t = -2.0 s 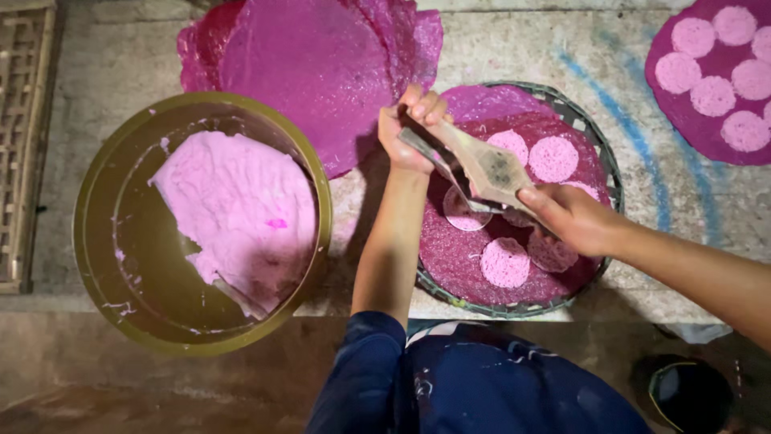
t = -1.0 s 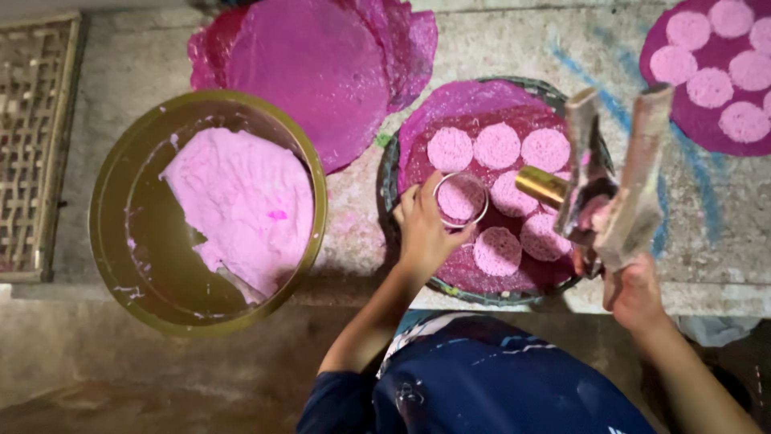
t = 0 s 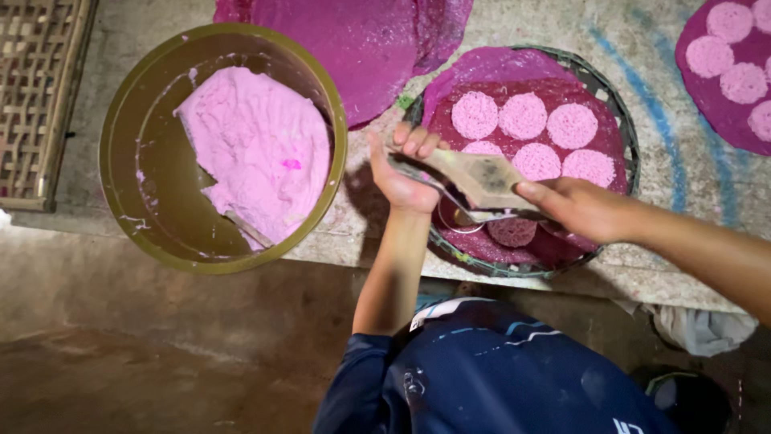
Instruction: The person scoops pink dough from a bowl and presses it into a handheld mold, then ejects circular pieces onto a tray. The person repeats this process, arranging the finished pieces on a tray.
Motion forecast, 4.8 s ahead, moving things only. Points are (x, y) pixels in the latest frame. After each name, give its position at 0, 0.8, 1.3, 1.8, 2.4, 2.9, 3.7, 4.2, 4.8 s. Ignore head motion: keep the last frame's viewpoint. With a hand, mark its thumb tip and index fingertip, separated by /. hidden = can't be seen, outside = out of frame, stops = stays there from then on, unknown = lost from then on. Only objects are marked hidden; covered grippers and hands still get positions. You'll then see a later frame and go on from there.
wooden dough press with brass nozzle: (479, 183) (466, 180) (480, 176) (463, 188) (558, 181) (581, 186) (541, 108) (350, 80) (365, 79)
white ring mold: (461, 213) (461, 213) (461, 213) (461, 213) (461, 213) (462, 212) (414, 209) (387, 232) hidden
dark magenta round sheet with dough discs: (528, 172) (528, 172) (528, 172) (528, 172) (528, 172) (528, 172) (528, 172) (528, 172) (544, 181)
left hand: (367, 133)/(399, 146) (366, 125)/(391, 145) (391, 128)/(410, 144) (371, 139)/(399, 140) (460, 240)/(448, 230) (455, 217)/(454, 215) (431, 238)/(382, 186) (399, 235)/(373, 198) (460, 191)/(447, 179)
right hand: (521, 187)/(539, 221) (502, 191)/(511, 200) (523, 185)/(527, 195) (505, 197)/(512, 207) (606, 234)/(560, 225) (626, 243)/(577, 230) (561, 175)/(543, 166) (388, 102)/(387, 87) (629, 142)/(636, 137)

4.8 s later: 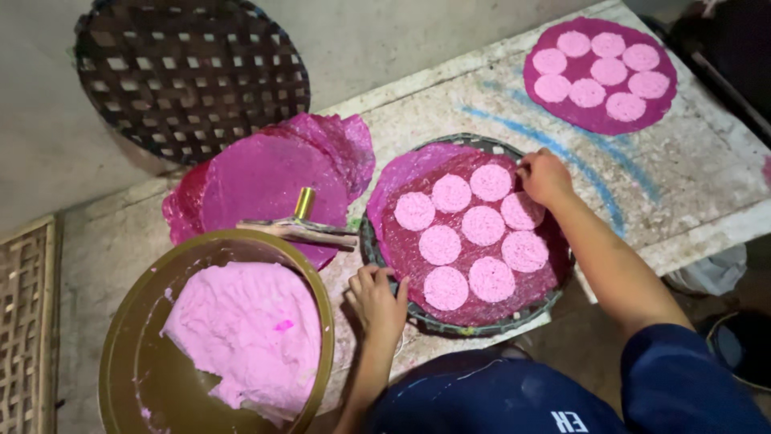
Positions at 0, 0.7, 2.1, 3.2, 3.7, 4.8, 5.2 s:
wooden dough press with brass nozzle: (298, 229) (298, 229) (298, 229) (279, 194) (424, 377) outside outside
white ring mold: hidden hidden hidden (404, 298) (412, 281) stops
dark magenta round sheet with dough discs: (472, 236) (477, 235) (698, 135) (565, 181) (565, 181) hidden hidden
left hand: (406, 282)/(392, 276) (397, 284)/(386, 286) (555, 127)/(548, 112) (382, 307)/(373, 304) (442, 431)/(448, 365) outside outside
right hand: (520, 174)/(522, 167) (500, 161)/(500, 152) (717, 127)/(722, 112) (305, 224)/(307, 199) (474, 383)/(458, 333) (205, 407)/(186, 394) (220, 375)/(213, 360)

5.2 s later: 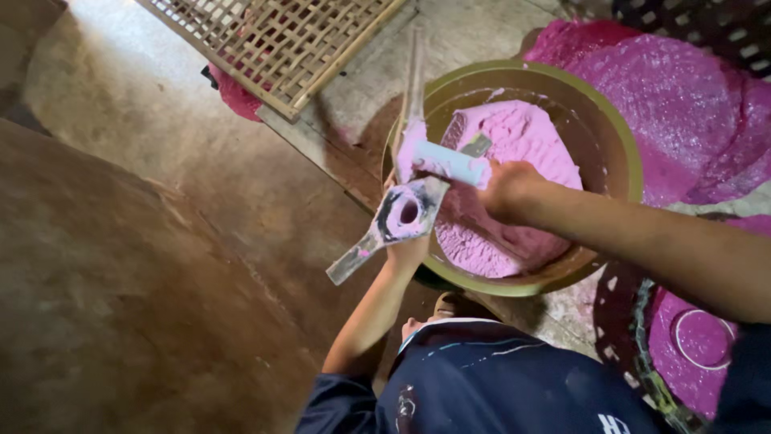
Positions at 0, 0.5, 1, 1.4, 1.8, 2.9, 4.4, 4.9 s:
wooden dough press with brass nozzle: (412, 187) (404, 192) (408, 186) (460, 187) (516, 204) (470, 175) (761, 302) outside
wooden dough spatula: hidden (460, 198) (492, 235) (572, 226) (537, 222) (554, 207) (476, 210) (476, 210)
left hand: (432, 195)/(425, 192) (432, 196)/(421, 177) (438, 188)/(427, 176) (460, 191)/(459, 156) (532, 221)/(519, 182) (479, 196)/(475, 162) (596, 311)/(627, 286) outside
right hand: (472, 200)/(474, 185) (464, 197)/(470, 194) (515, 258)/(504, 248) (616, 234)/(588, 226) (574, 228)/(560, 213) (638, 228)/(623, 217) outside outside

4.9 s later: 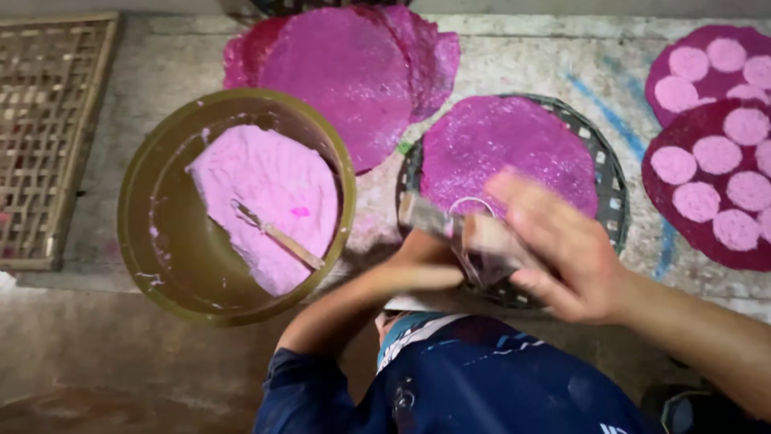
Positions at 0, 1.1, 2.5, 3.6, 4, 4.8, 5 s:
wooden dough press with brass nozzle: (476, 241) (488, 202) (496, 180) (612, 220) (621, 228) (630, 230) (631, 230)
white ring mold: (472, 211) (472, 211) (472, 211) (490, 203) (499, 198) (517, 140) (517, 140)
left hand: (488, 285)/(507, 247) (395, 148)/(408, 149) (414, 119)/(425, 123) (468, 229)/(467, 225) (463, 211)/(473, 191) (434, 175)/(401, 129) (435, 217)/(432, 177)
right hand: (538, 262)/(531, 196) (533, 208)/(539, 256) (537, 202)/(540, 229) (653, 289)/(594, 252) (659, 297)/(600, 262) stops

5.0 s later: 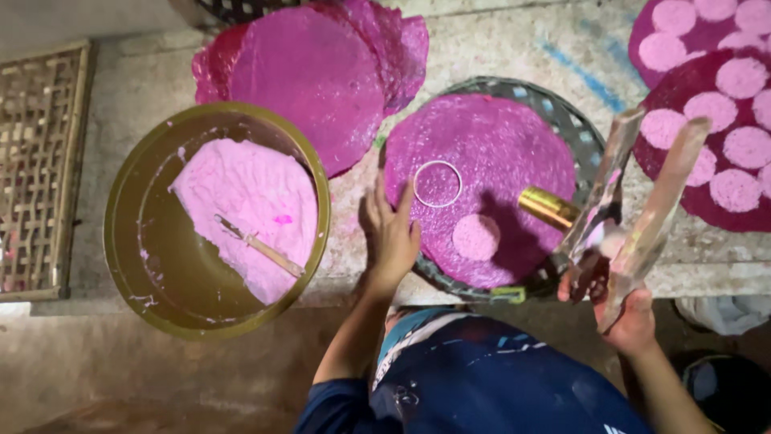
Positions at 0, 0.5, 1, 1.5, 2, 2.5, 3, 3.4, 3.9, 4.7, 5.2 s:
wooden dough press with brass nozzle: (614, 223) (603, 222) (590, 228) (543, 218) (523, 222) (446, 201) (461, 198) (442, 202) (450, 199) (576, 189) (613, 187)
white ring mold: (437, 183) (432, 186) (434, 196) (440, 211) (442, 224) (442, 224) (442, 224) (442, 224) (442, 224) (451, 220) (449, 175)
left hand: (417, 223)/(406, 184) (428, 227)/(436, 211) (433, 235)/(446, 213) (445, 239)/(443, 230) (446, 221)/(426, 184) (343, 159)/(373, 168) (364, 158)/(386, 172) (349, 157)/(372, 172) (360, 152)/(378, 166) (458, 247)/(435, 186) (501, 226)/(482, 139)
right hand: (650, 296)/(591, 256) (640, 292)/(575, 259) (626, 297)/(578, 246) (598, 268)/(544, 269) (570, 258)/(535, 277) (487, 203)/(506, 234) (489, 207)/(514, 219) (477, 213)/(486, 224) (479, 202)/(493, 209) (617, 248)/(566, 234) (612, 265)/(597, 259)

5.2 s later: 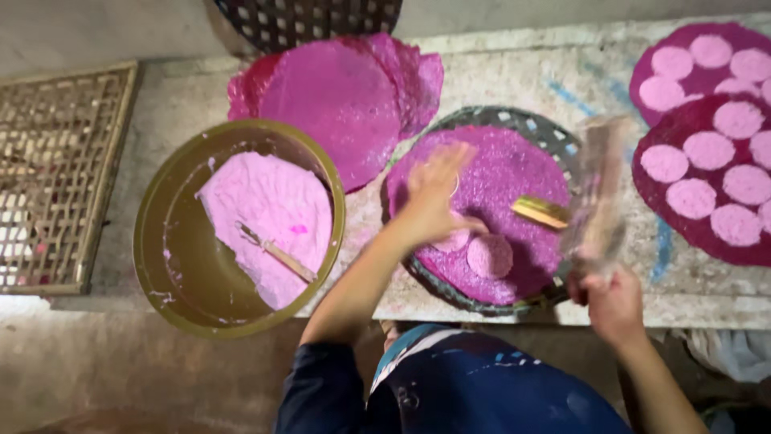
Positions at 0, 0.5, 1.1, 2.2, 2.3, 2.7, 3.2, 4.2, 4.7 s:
wooden dough press with brass nozzle: (590, 199) (454, 416) (423, 294) (324, 251) (296, 261) (161, 294) (157, 311) (171, 299) (194, 296)
wooden dough spatula: (278, 253) (278, 253) (278, 253) (278, 253) (278, 253) (278, 253) (267, 242) (278, 271) (194, 281)
left hand: (486, 230)/(471, 147) (460, 422)/(474, 397) (372, 326)/(396, 323) (336, 294)/(340, 287) (310, 296)/(311, 287) (199, 311)/(193, 303) (183, 307)/(163, 304) (185, 295)/(154, 286) (221, 289)/(196, 272)
right hand: (588, 269)/(577, 268) outside/(533, 383) (538, 227)/(538, 218) (499, 288)/(499, 281) (476, 281)/(471, 274) (305, 230)/(277, 225) (292, 243)/(297, 230) (311, 254)/(310, 250) (215, 266)/(232, 255)

